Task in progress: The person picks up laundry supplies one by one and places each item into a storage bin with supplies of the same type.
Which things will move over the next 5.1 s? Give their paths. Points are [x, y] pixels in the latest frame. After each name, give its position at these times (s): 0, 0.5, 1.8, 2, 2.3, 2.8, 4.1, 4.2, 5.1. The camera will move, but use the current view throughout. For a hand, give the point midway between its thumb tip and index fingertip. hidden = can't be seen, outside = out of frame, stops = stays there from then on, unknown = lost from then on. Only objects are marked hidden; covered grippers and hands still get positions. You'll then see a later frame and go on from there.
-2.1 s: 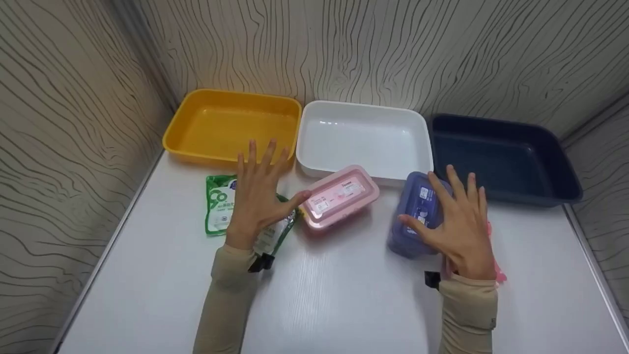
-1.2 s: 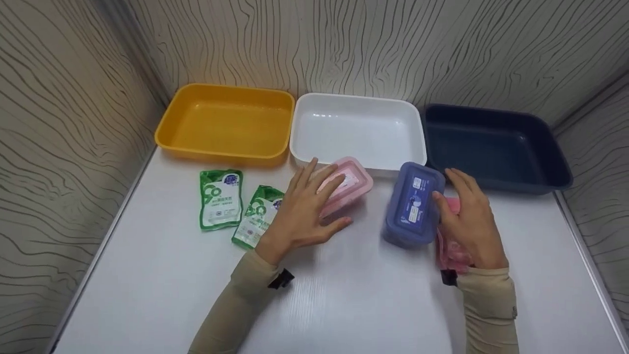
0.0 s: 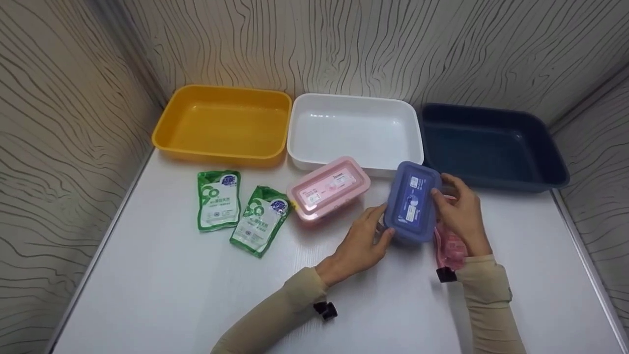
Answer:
blue lidded soap box: [412, 204] [412, 204] [414, 200] [416, 196] [419, 193] [423, 187] [425, 146] [424, 144] [421, 123]
left hand: [398, 225] [397, 222] [401, 222] [403, 219] [405, 217] [408, 211] [410, 169] [410, 166] [410, 146]
right hand: [445, 191] [445, 190] [450, 184] [452, 183] [455, 182] [455, 179] [453, 149] [451, 147] [447, 129]

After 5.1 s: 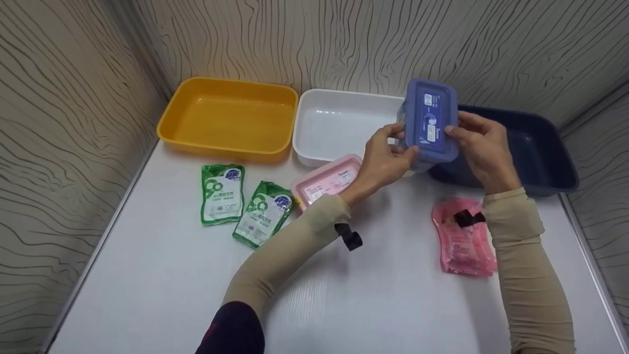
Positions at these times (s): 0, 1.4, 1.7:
blue lidded soap box: [430, 123] [415, 118] [412, 121]
left hand: [418, 146] [402, 137] [401, 141]
right hand: [456, 129] [439, 122] [436, 124]

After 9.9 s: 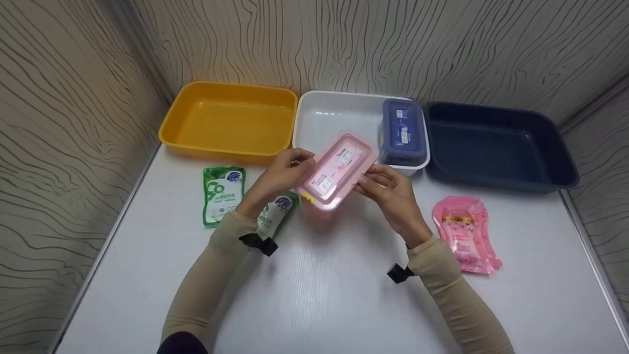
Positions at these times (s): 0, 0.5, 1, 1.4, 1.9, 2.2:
pink lidded soap box: [336, 172] [338, 163] [340, 147] [342, 138] [346, 127] [348, 121]
left hand: [323, 169] [324, 162] [326, 149] [327, 142] [333, 136] [336, 133]
right hand: [369, 184] [370, 174] [372, 157] [372, 149] [377, 139] [379, 135]

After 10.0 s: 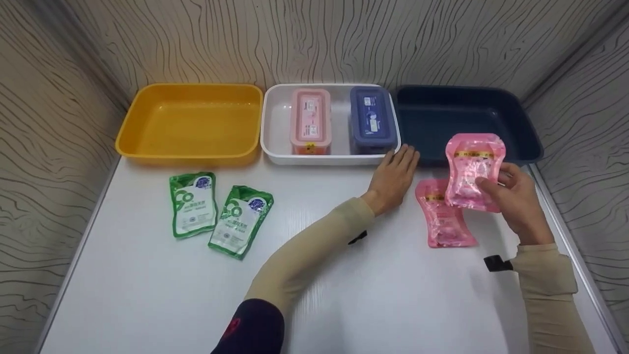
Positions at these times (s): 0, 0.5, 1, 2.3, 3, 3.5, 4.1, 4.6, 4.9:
pink detergent pouch: [474, 172] [471, 150] [464, 129] [436, 118] [424, 126] [422, 129] [419, 131] stops
right hand: [489, 181] [489, 160] [481, 140] [453, 130] [444, 136] [440, 140] [436, 147] [433, 149] [437, 139]

